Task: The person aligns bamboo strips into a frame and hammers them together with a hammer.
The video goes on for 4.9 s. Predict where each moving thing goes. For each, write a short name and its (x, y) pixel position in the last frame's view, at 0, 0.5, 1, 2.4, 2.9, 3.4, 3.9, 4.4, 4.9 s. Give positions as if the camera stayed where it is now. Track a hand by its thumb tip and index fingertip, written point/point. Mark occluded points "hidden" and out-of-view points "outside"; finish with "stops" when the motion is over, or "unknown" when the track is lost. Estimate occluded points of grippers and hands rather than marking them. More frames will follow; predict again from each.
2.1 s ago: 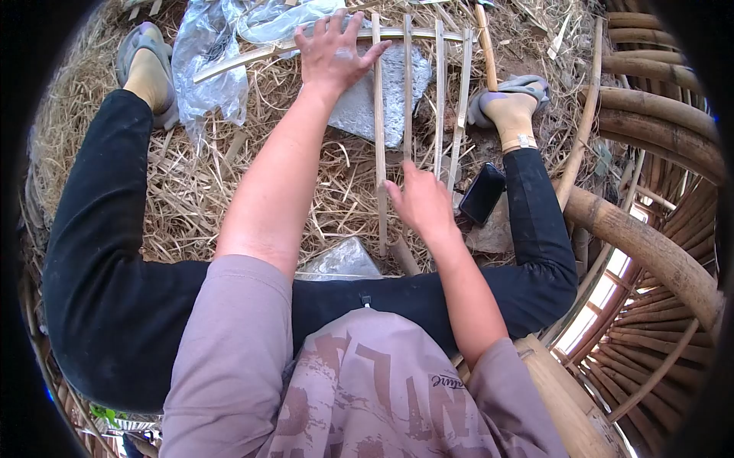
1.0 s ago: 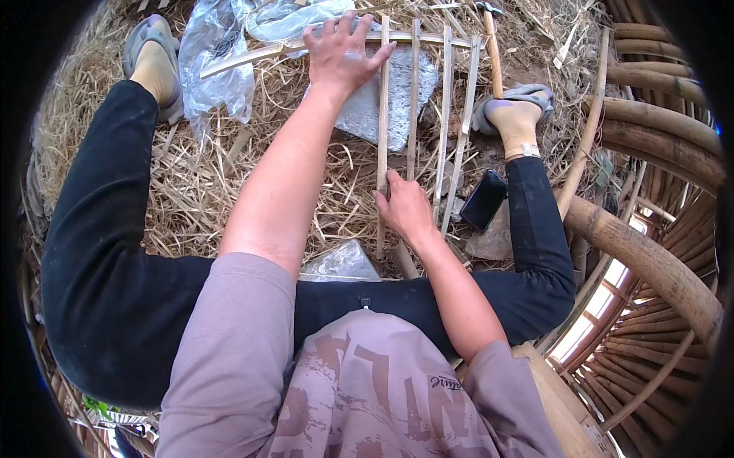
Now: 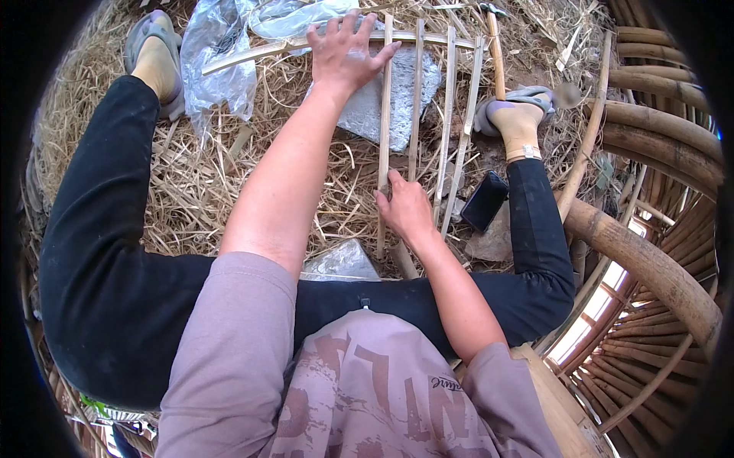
long straight bamboo strip: (384, 137) (385, 137) (383, 137) (383, 137) (383, 137) (383, 136) (382, 133) (386, 135) (384, 153)
right hand: (380, 193)/(393, 183) (381, 193)/(392, 183) (380, 194)/(391, 180) (380, 194)/(390, 180) (379, 193)/(391, 183) (414, 109)/(437, 88) (369, 124)/(386, 83) (376, 118)/(387, 85) (382, 115)/(384, 83)

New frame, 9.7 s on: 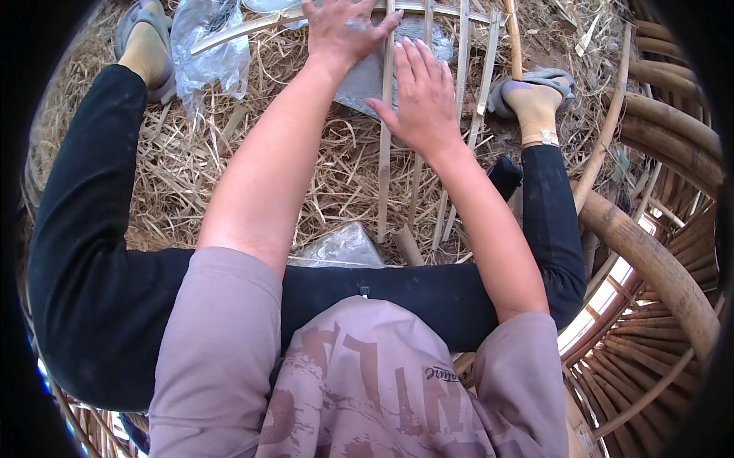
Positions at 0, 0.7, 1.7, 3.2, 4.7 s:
left hand: (395, 15)/outside (399, 14)/outside outside outside outside
right hand: (371, 98)/(401, 44) (365, 99)/(390, 51) (378, 95)/(389, 54) (384, 97)/(388, 54) (387, 96)/(390, 50)

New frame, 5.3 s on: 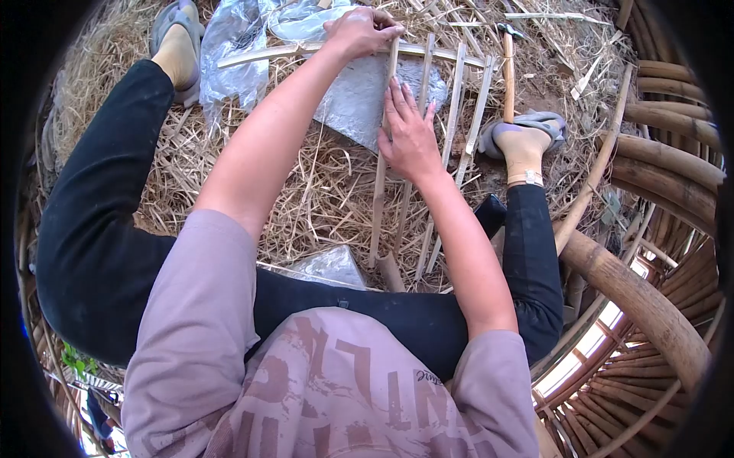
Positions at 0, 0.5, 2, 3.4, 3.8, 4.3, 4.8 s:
left hand: (403, 33)/(391, 28) (404, 32)/(391, 29) (231, 48)/(238, 38) (398, 29)/(392, 24) (401, 43)/(394, 37) stops

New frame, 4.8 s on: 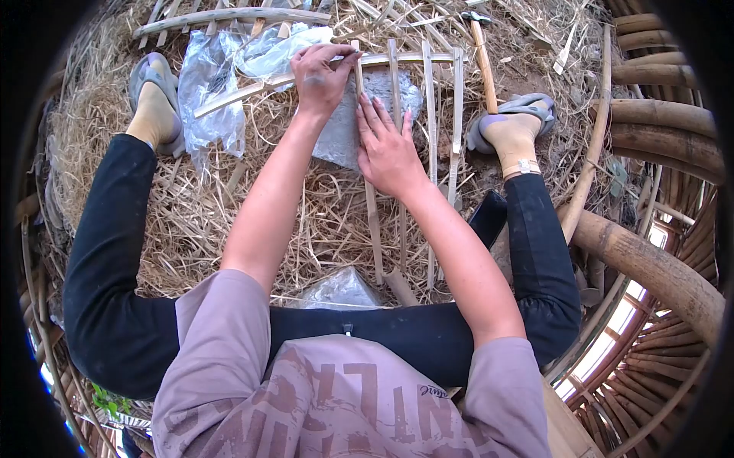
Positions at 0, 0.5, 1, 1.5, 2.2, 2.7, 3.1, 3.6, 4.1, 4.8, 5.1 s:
hammer with wooden handle: (483, 61) (483, 61) (483, 61) (483, 61) (483, 61) (483, 58) (492, 46) (496, 62) (431, 72) (600, 138) (591, 138)
right hand: (364, 149)/(361, 110) (364, 150)/(362, 110) (364, 149)/(361, 112) (363, 148)/(361, 109) (380, 110)/(395, 79) (482, 76)/(494, 74) (487, 57)/(501, 57) (493, 86)/(491, 86) (438, 100)/(445, 101) (604, 124)/(597, 114) (586, 121)/(612, 126)

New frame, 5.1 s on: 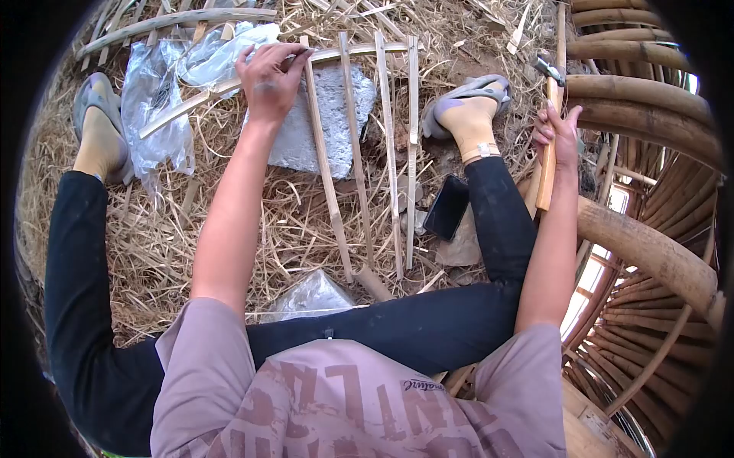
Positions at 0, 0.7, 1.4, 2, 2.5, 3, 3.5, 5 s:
hammer with wooden handle: (552, 119) (460, 79) (357, 65) (353, 68) (353, 72) (346, 75) (347, 71) (366, 153)
left hand: (310, 53)/(303, 50) (311, 55)/(305, 51) (309, 54)/(304, 51) (309, 57)/(305, 53) (308, 57)/(305, 53) (310, 56)/(306, 54) (310, 57)/(304, 54) (321, 79)/(304, 48)
right hand: (548, 104)/(572, 105) (457, 95)/(456, 84) (363, 90)/(365, 71) (360, 94)/(361, 76) (357, 97)/(363, 83) (353, 97)/(358, 86) (358, 92)/(362, 87) (324, 175)/(354, 167)

